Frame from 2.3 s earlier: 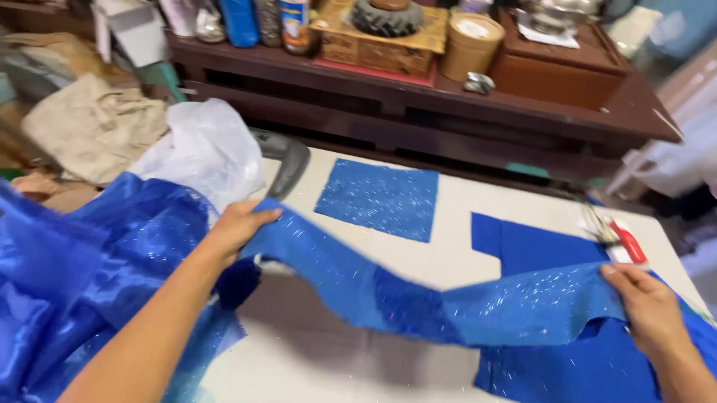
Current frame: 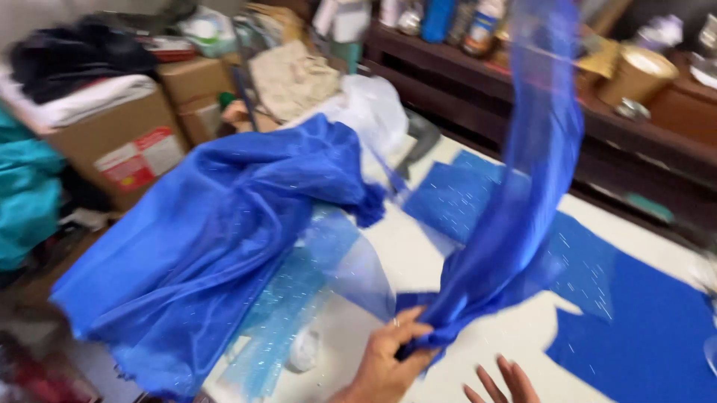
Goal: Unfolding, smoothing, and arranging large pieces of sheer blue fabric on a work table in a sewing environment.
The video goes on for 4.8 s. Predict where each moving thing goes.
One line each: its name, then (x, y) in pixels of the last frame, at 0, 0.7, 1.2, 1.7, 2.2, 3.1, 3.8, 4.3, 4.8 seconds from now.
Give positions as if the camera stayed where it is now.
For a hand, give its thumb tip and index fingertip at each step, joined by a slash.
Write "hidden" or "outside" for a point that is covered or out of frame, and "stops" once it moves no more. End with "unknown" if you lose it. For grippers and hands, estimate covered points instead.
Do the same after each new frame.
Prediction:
large sheer blue organza: (504, 224) (459, 393) outside outside outside outside outside outside outside
left hand: (438, 349)/(441, 338) outside outside outside outside (411, 375)/(404, 381) outside outside outside
right hand: (513, 396)/(515, 369) outside outside outside outside outside outside outside outside

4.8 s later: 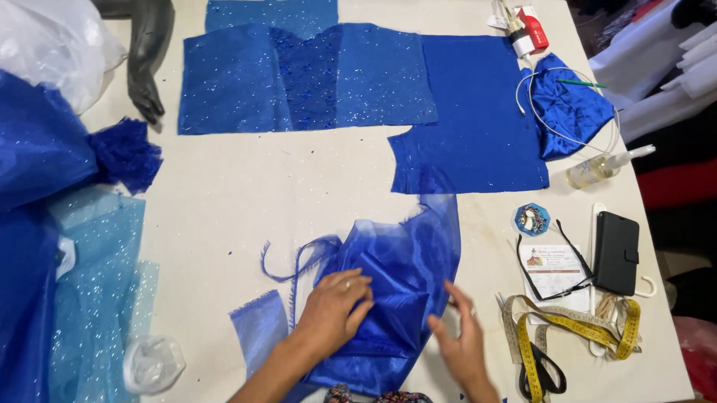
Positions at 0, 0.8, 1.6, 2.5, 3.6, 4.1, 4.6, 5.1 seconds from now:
large sheer blue organza: (375, 297) (347, 338) (347, 338) (347, 338) (324, 338) (330, 342) (330, 346) (303, 374)
smaller sheer blue organza piece: hidden (256, 330) (301, 310) (313, 307) (78, 271) hidden hidden hidden
left hand: (370, 303)/(368, 302) (113, 225)/(94, 258) (258, 332)/(255, 323) (249, 334)/(256, 329) outside unknown
right hand: (431, 317)/(447, 282) (366, 292)/(367, 277) (366, 335)/(365, 299) (448, 306)/(465, 301) (397, 323)/(409, 320) (399, 326)/(407, 319) (403, 327)/(413, 318) (355, 352)/(408, 312)

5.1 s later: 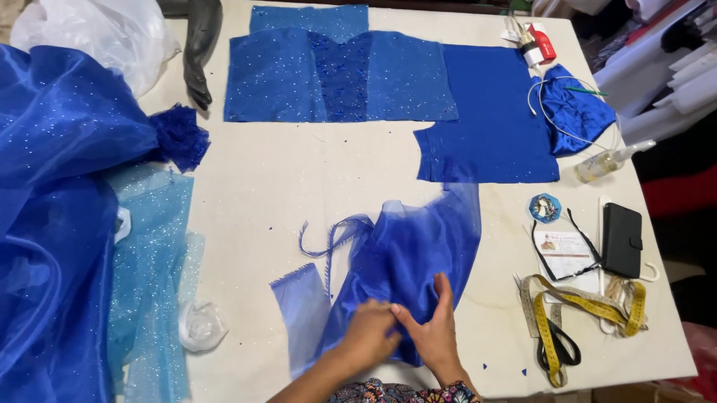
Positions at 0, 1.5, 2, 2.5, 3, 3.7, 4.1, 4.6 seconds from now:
large sheer blue organza: (398, 274) (374, 259) (379, 252) (373, 254) (411, 253) (401, 276) (408, 268) (385, 282)
left hand: (398, 339)/(401, 312) (278, 306)/(280, 317) (306, 276)/(289, 249) (407, 362)/(426, 344) (330, 277)/(308, 231) (325, 265)/(311, 214) (310, 275)/(316, 265) (289, 386)/(291, 358)
right hand: (399, 307)/(444, 276) (474, 312)/(477, 317) (438, 292)/(460, 271) (435, 285)/(433, 277) (643, 251)/(626, 222) outside/(709, 168) (510, 259)/(519, 236) (514, 269)/(513, 258)

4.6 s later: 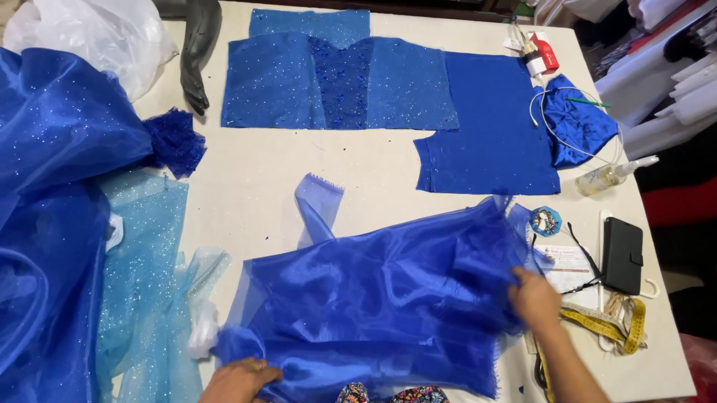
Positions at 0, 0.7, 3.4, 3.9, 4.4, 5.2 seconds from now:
large sheer blue organza: (381, 308) hidden hidden (330, 223) (314, 231) (318, 241)

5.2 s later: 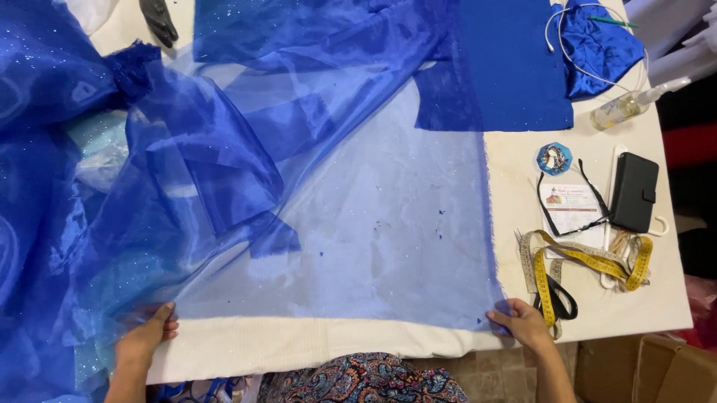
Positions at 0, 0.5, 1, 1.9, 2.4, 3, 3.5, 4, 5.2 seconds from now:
large sheer blue organza: (308, 190) (319, 200) (311, 165) (315, 84) (257, 104) outside (365, 98) (400, 145) (448, 63)
left hand: (170, 303)/(178, 326) (182, 340)/(182, 351) (236, 284)/(226, 309) (256, 49)/(258, 38) unknown
right hand: (489, 315)/(494, 309) (502, 349)/(508, 344) unknown

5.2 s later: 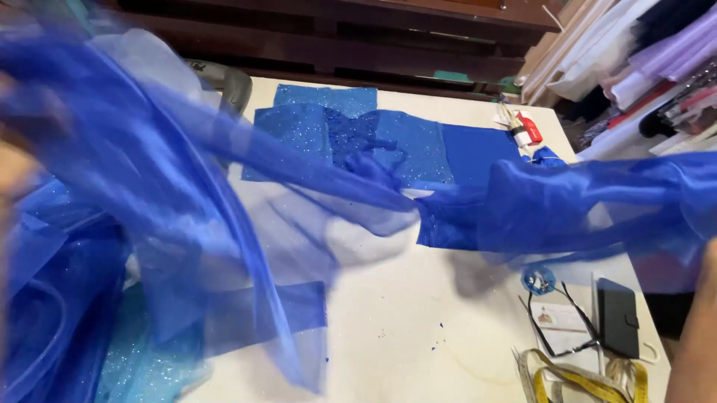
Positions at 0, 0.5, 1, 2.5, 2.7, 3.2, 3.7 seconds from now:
large sheer blue organza: (448, 213) (516, 232) (423, 254) (355, 254) (349, 264) (351, 274) (374, 181)
sheer blue organza offcut: (168, 190) (141, 226) (121, 251) (183, 204) stops

